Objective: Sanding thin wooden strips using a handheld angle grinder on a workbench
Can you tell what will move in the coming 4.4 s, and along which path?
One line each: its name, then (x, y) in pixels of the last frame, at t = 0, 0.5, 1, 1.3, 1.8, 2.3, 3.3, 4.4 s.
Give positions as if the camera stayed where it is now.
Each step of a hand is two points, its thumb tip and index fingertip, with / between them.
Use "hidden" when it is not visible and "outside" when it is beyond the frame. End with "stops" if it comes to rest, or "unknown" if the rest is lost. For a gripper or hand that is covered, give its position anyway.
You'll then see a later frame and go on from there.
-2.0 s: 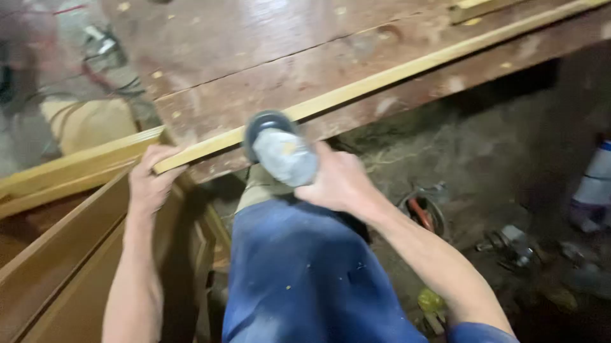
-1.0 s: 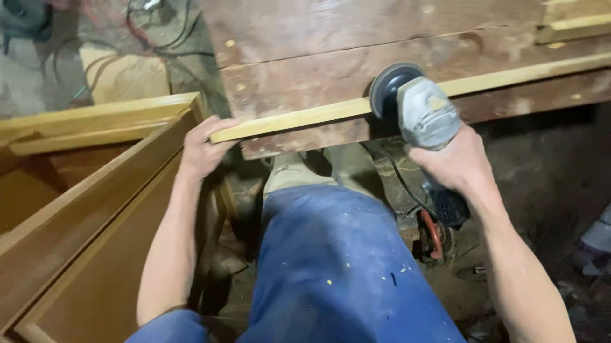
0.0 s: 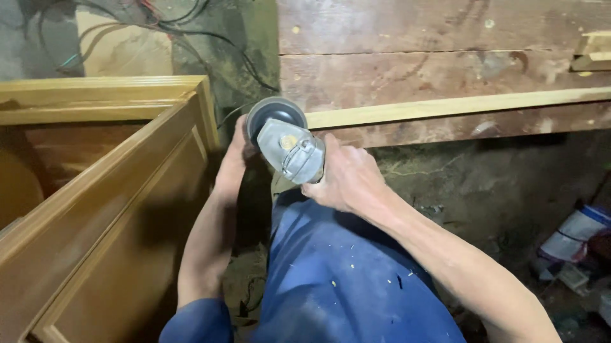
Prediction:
grey angle grinder: (291, 152) (497, 137) (426, 136) (301, 147) (458, 143) outside (534, 121) outside
long wooden strip: (468, 104) (525, 97) (491, 101) (483, 101) (510, 98) (480, 106) (510, 90) (461, 98)
left hand: (291, 127)/(284, 111) (285, 132)/(284, 116) (285, 132)/(281, 112) (284, 131)/(278, 114) (271, 135)/(265, 111) (251, 137)/(244, 115) (359, 107)/(361, 90) (322, 109)/(323, 80)
right hand: (301, 189)/(328, 152) (477, 158)/(482, 149) (401, 174)/(423, 153) (308, 188)/(331, 158) (440, 176)/(462, 158) outside (524, 157)/(530, 142) outside

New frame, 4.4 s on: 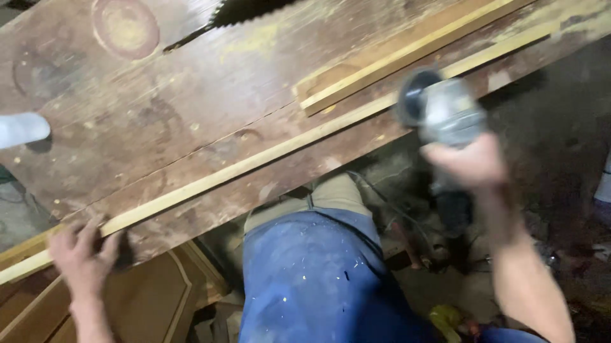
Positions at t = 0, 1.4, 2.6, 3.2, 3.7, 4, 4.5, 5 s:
grey angle grinder: (449, 129) (561, 71) (424, 124) outside (593, 146) (592, 148) (560, 142) (506, 147)
long wooden strip: (291, 145) (306, 146) (295, 144) (302, 138) (308, 93) (273, 77) (287, 71) (270, 93)
left hand: (122, 233)/(102, 218) (187, 195)/(172, 189) (182, 193)/(173, 183) (188, 202)/(171, 189) (227, 169)/(198, 153) (243, 113)/(221, 97) (223, 135)/(195, 118) (203, 155)/(188, 132)
right hand: (428, 151)/(434, 145) (538, 83)/(539, 78) (406, 146)/(423, 133) (597, 81)/(597, 81) (573, 145)/(570, 151) (571, 151)/(569, 153) (539, 145)/(538, 151) (481, 155)/(488, 143)

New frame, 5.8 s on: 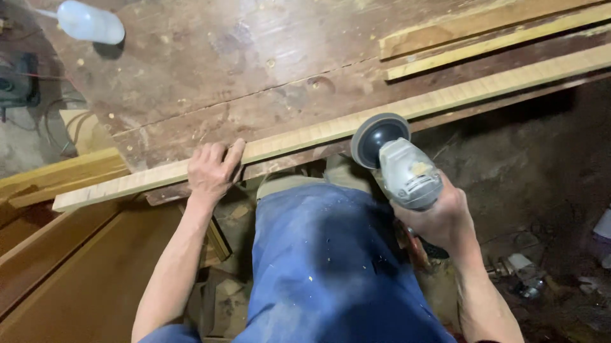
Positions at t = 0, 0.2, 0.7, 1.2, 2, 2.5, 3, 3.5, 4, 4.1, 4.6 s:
grey angle grinder: (409, 176) (347, 170) (476, 139) outside (360, 157) (584, 119) (607, 144) (468, 180) (277, 157) (244, 157) (130, 221)
long wooden strip: (339, 129) (351, 124) (364, 124) (381, 124) (369, 114) (372, 117) (423, 105) (367, 119) (381, 129) (381, 129) (350, 102)
left hand: (241, 156)/(240, 145) (238, 153)/(238, 143) (221, 146)/(240, 138) (239, 168)/(223, 140) (253, 152)/(246, 133) (252, 154)/(242, 135) (313, 140)/(311, 114) (222, 179)/(214, 163) (292, 205)/(252, 161) (273, 194)/(218, 157) (160, 218)/(74, 227)
right hand: (386, 203)/(417, 179) (348, 203)/(372, 178) (457, 163)/(470, 162) outside (368, 185)/(384, 161) (561, 132)/(574, 134) (598, 132)/(589, 135) (440, 192)/(456, 180) (262, 217)/(282, 175) (260, 229)/(266, 185) (463, 83)/(460, 66)

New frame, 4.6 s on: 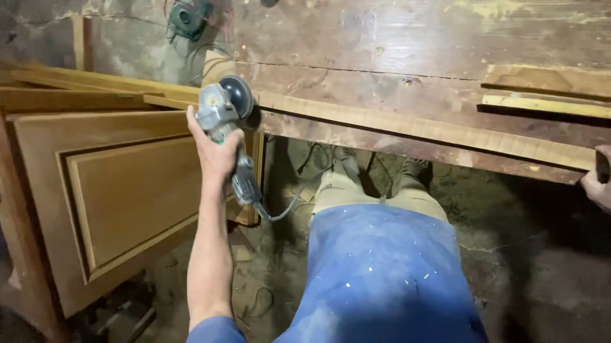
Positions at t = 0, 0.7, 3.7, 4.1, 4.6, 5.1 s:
grey angle grinder: (224, 124) (223, 128) (327, 131) (445, 173) (245, 123) (250, 115)
long wooden strip: (444, 133) (438, 142) (428, 129) (415, 117) (419, 119) (426, 124)
left hand: (244, 133)/(192, 106) (236, 132)/(197, 104) (335, 155)/(313, 110) (425, 204)/(444, 151) (259, 132)/(218, 99) (264, 129)/(227, 94)
right hand: (584, 167)/(590, 146) (576, 183)/(592, 163) (580, 163)/(596, 142) (585, 161)/(595, 137) (585, 148)/(584, 150) (581, 163)/(587, 144)

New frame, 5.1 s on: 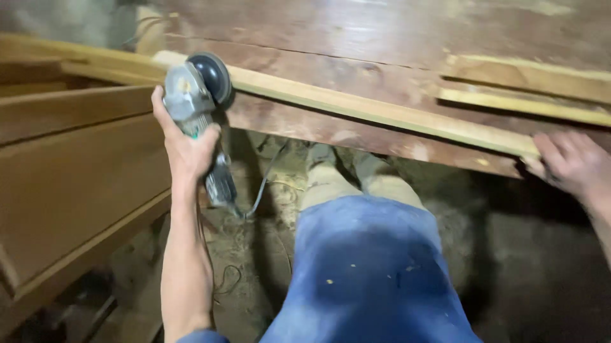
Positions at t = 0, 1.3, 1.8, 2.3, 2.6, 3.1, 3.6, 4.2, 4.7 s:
grey angle grinder: (196, 112) (219, 194) (314, 159) outside outside (460, 217) (364, 144) (575, 205) (490, 176)
long wooden strip: (391, 114) (456, 51) (353, 15) stops
short thin wooden strip: (544, 109) (544, 109) (544, 109) outside (593, 121) (412, 125) (415, 126) (412, 136) (404, 134)
left hand: (214, 129)/(162, 88) (241, 206)/(179, 183) (328, 186)/(287, 134) (508, 147)/(534, 123) (456, 119)/(460, 109) (289, 106)/(285, 89) (283, 112)/(282, 90) stops
right hand: (528, 156)/(535, 136) (583, 80)/outside (387, 183)/(378, 159) outside (601, 320)/outside (428, 232)/(458, 230) (340, 166)/(368, 158) (549, 198)/(556, 202) (459, 182)/(476, 185)

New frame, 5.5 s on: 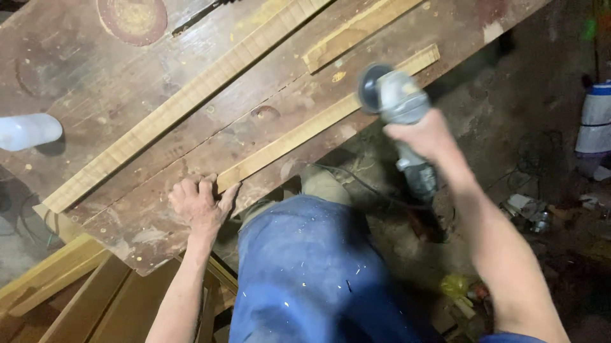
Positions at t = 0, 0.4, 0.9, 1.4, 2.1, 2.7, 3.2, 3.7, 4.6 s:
grey angle grinder: (403, 112) (460, 79) (328, 139) (317, 147) (457, 117) (346, 126) (469, 64) (345, 117) (494, 60)
short thin wooden strip: (325, 119) (334, 110) (329, 112) (323, 117) (329, 109) (338, 101) (328, 103) stops
left hand: (235, 186)/(212, 180) (239, 181)/(210, 183) (219, 191)/(207, 186) (211, 185)/(204, 187) (225, 175)/(208, 177) (225, 178)/(214, 171) (227, 176)/(213, 169) (222, 176)/(211, 169) (227, 171)/(213, 168)
right hand: (384, 131)/(398, 122) (443, 93)/(448, 91) (313, 171)/(337, 148) (310, 176)/(327, 158) (436, 134)/(443, 127) (342, 157)/(364, 140) (447, 79)/(455, 73) (332, 150)/(355, 127) (474, 70)/(480, 70)

